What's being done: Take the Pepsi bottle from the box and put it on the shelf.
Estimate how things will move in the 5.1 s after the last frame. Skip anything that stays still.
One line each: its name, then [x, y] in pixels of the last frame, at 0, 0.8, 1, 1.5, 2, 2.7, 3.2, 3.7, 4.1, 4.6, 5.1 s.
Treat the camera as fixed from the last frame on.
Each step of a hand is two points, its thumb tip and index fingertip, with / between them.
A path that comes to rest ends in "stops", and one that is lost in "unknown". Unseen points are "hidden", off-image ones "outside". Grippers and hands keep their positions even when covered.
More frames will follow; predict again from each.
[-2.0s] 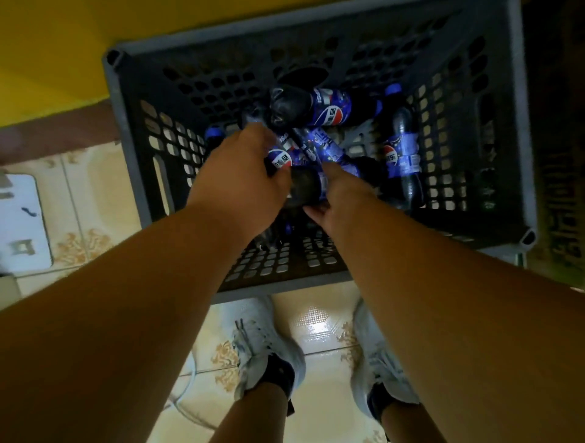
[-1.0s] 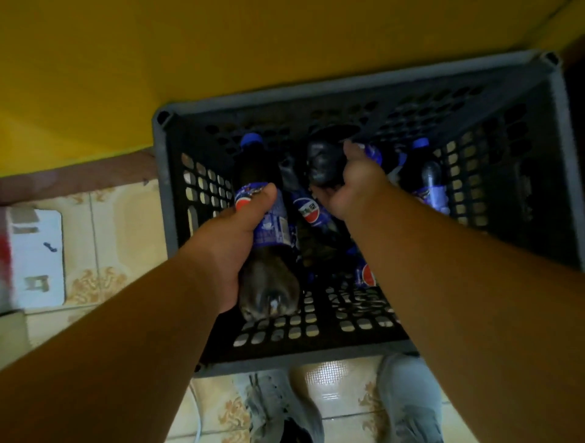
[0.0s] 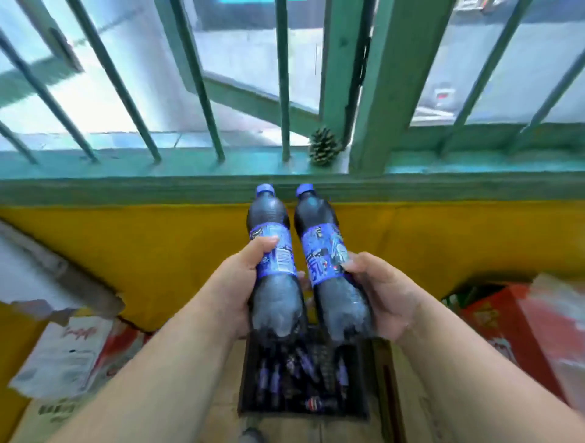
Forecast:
Pepsi bottle with blue cap: [273, 258] [253, 195] [259, 231] outside hidden hidden hidden hidden hidden hidden hidden
Pepsi bottle with blue cap: [327, 258] [362, 173] [377, 197] [142, 329] hidden hidden hidden hidden hidden hidden hidden
left hand: [281, 242]/[294, 254] [239, 117]/[298, 156] [230, 143]/[313, 190] outside/[132, 280] unknown
right hand: [337, 269]/[301, 265] [350, 127]/[316, 164] [386, 142]/[315, 175] [135, 221]/[148, 257] outside unknown

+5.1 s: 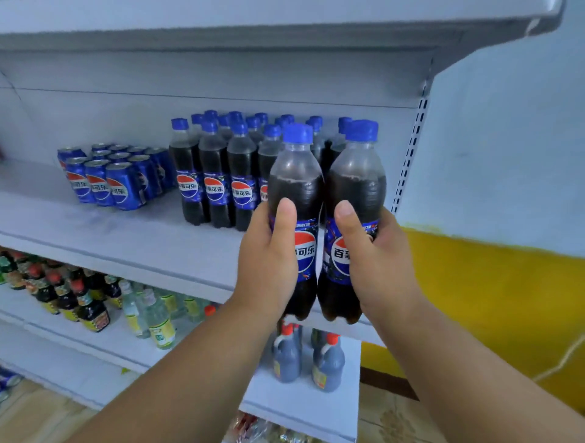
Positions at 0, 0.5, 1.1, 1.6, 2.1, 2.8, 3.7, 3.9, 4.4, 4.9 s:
Pepsi bottle with blue cap: [295, 227] [274, 190] [282, 180] [292, 186] [298, 179] [300, 181] [335, 198] hidden hidden hidden
Pepsi bottle with blue cap: [351, 225] [310, 195] [307, 178] [323, 189] [328, 181] [328, 179] [363, 195] hidden hidden hidden
left hand: [286, 198]/[299, 196] [282, 190]/[289, 177] [290, 185]/[299, 181] [306, 220]/[282, 209] [309, 212]/[288, 206] [298, 211]/[289, 210] outside unknown
right hand: [339, 201]/[338, 208] [312, 200]/[322, 200] [323, 192]/[331, 188] [318, 226]/[340, 205] [321, 215]/[345, 199] [322, 213]/[343, 197] outside unknown

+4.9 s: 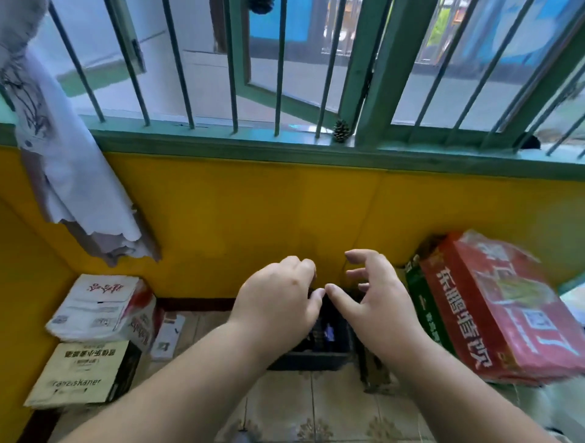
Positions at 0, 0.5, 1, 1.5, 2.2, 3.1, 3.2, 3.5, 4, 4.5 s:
Pepsi bottle with blue cap: hidden hidden [290, 310] [290, 310] [283, 318] [282, 321] [282, 321] [280, 320] [292, 277] [279, 186]
Pepsi bottle with blue cap: hidden [299, 328] [299, 328] [299, 328] [299, 328] [298, 327] [297, 327] [294, 328] [306, 298] [302, 198]
left hand: [331, 283]/[319, 274] [327, 241]/[317, 241] [306, 278]/[298, 274] [290, 322]/[283, 318] [281, 326]/[278, 323] [284, 328]/[286, 333] [283, 329]/[286, 332] [282, 325]/[281, 331] [289, 285]/[292, 295] [275, 193]/[285, 202]
right hand: [326, 286]/[342, 250] [331, 252]/[340, 234] [306, 283]/[313, 274] [289, 325]/[298, 321] [281, 327]/[291, 313] [293, 320]/[299, 320] [293, 317]/[293, 322] [295, 316]/[293, 318] [308, 283]/[314, 275] [309, 181]/[288, 194]

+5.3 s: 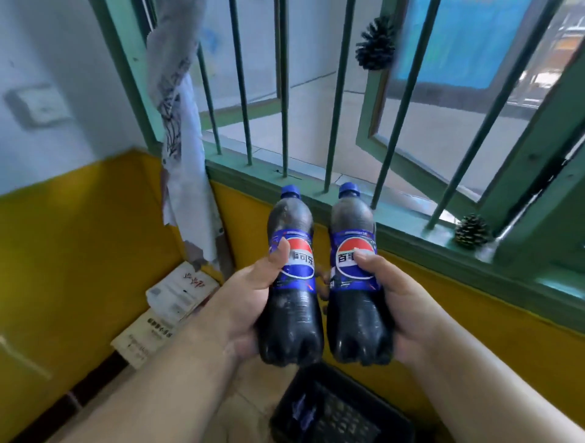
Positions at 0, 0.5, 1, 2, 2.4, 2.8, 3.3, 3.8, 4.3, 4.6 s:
Pepsi bottle with blue cap: [291, 271] outside hidden hidden hidden hidden hidden hidden hidden hidden
Pepsi bottle with blue cap: [356, 269] [188, 441] hidden hidden hidden hidden hidden hidden hidden hidden
left hand: [297, 239]/[314, 268] outside/[104, 422] unknown
right hand: [351, 254]/[326, 266] [160, 415]/[160, 403] unknown

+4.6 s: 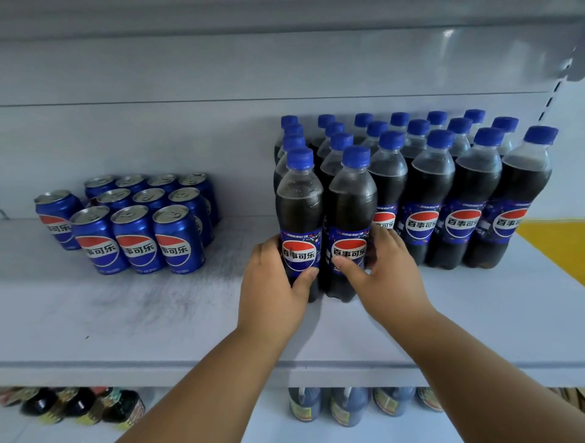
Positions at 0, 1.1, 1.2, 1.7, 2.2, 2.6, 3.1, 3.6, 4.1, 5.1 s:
left hand: [315, 267]/[289, 234] [315, 263]/[273, 231] [334, 262]/[298, 232] outside unknown
right hand: [336, 257]/[353, 226] [337, 255]/[372, 210] [362, 251]/[398, 206] outside unknown

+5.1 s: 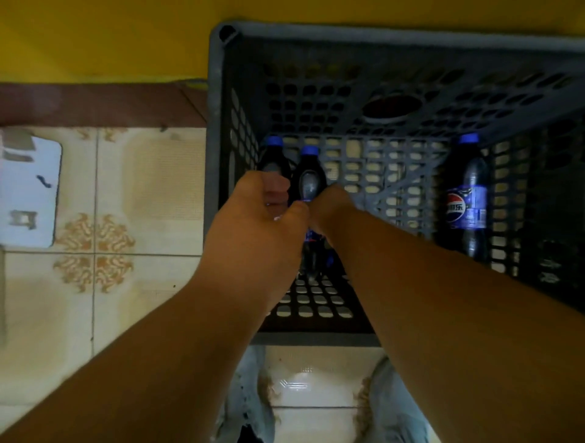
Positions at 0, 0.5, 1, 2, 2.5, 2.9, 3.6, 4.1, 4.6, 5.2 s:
Pepsi bottle with blue cap: [272, 178] [282, 187] [284, 196] hidden hidden hidden hidden hidden hidden hidden
Pepsi bottle with blue cap: [310, 208] [316, 202] [323, 194] hidden hidden hidden hidden hidden hidden hidden
left hand: [297, 198]/[290, 178] [321, 148]/[278, 166] [317, 145]/[308, 179] unknown
right hand: [300, 204]/[317, 200] [344, 137]/[310, 171] [302, 195]/[314, 204] unknown

